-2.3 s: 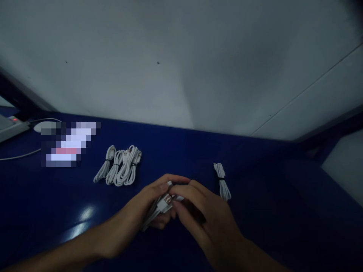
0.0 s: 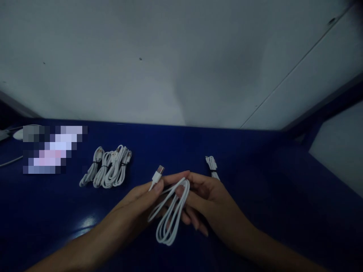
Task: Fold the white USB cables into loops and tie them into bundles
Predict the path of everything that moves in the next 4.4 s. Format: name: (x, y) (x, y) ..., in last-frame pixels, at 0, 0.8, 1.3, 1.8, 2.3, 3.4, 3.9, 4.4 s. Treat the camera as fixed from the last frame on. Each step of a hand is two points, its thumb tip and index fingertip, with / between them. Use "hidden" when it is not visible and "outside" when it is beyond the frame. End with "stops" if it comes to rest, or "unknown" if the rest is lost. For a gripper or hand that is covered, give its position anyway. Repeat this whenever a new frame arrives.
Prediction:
white USB cable: (171, 210) (168, 185) (166, 184) (166, 191) (167, 186) (176, 194) (180, 197) (186, 193)
left hand: (162, 179)/(186, 176) (147, 160)/(159, 152) (149, 159)/(160, 150) (152, 159)/(168, 161) (163, 177)/(169, 161) (168, 185)/(165, 182) (174, 185)/(173, 189) (169, 180)/(173, 188)
right hand: (172, 186)/(169, 196) (191, 165)/(183, 195) (183, 177)/(172, 202) (191, 169)/(169, 195) (187, 171)/(171, 187) (188, 173)/(171, 199) (187, 170)/(165, 186) (191, 165)/(177, 189)

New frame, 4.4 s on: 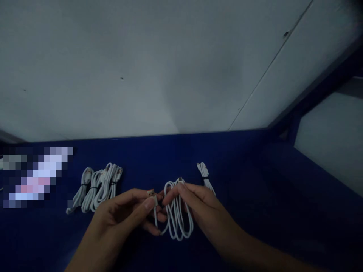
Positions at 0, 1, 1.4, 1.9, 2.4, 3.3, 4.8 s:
white USB cable: (176, 210) (172, 222) (172, 224) (172, 226) (172, 227) (175, 223) (177, 223)
left hand: (158, 198)/(163, 206) (172, 213)/(173, 215) (173, 215)/(176, 212) (168, 214)/(174, 206) (166, 211)/(169, 217) stops
right hand: (178, 180)/(167, 206) (167, 202)/(183, 241) (165, 209)/(178, 249) (164, 213)/(169, 258) (168, 205)/(174, 248) (170, 197)/(175, 239) (172, 199)/(179, 242)

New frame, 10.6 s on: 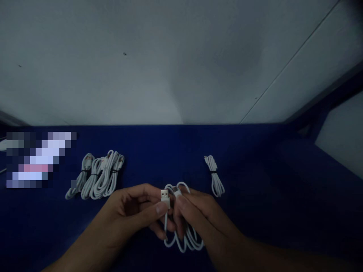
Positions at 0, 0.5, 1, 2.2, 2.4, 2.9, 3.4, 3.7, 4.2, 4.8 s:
white USB cable: (181, 218) (181, 219) (181, 219) (182, 220) (183, 220) (181, 218) (180, 221) (179, 223) (168, 227) (177, 203)
left hand: (173, 203)/(175, 210) (173, 204)/(175, 211) (172, 202)/(177, 210) (172, 203)/(177, 210) (174, 204)/(177, 211) (174, 203)/(176, 212) (171, 206)/(176, 216) (172, 206)/(175, 213) (156, 197)/(154, 201) (151, 176)/(170, 184)
right hand: (176, 192)/(184, 240) (174, 193)/(184, 241) (176, 193)/(185, 242) (174, 197)/(184, 245) (174, 196)/(185, 241) (174, 196)/(180, 239) (173, 194)/(181, 242) (174, 194)/(180, 242) (188, 199)/(188, 231) (198, 166)/(178, 186)

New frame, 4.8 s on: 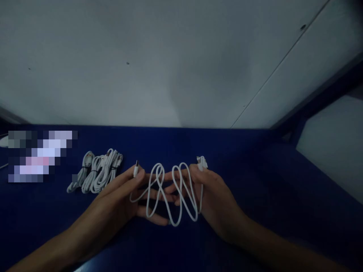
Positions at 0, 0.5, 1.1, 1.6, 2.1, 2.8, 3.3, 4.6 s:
white USB cable: (170, 193) (171, 188) (168, 182) (167, 179) (167, 178) (167, 182) (169, 180) (168, 201)
left hand: (148, 170)/(164, 178) (151, 175)/(163, 172) (140, 169)/(158, 173) (139, 166)/(158, 169) (139, 167)/(158, 165) (136, 166)/(156, 163) (136, 163)/(147, 155) (165, 194)/(176, 205)
right hand: (189, 162)/(171, 179) (196, 156)/(178, 167) (194, 153)/(173, 160) (197, 152)/(176, 158) (197, 154)/(177, 160) (194, 156)/(174, 161) (198, 156)/(186, 148) unknown

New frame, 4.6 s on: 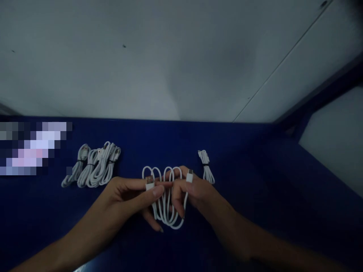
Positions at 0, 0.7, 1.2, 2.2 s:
left hand: (164, 189)/(176, 200) (168, 192)/(179, 201) (169, 191)/(182, 191) (161, 177)/(170, 204)

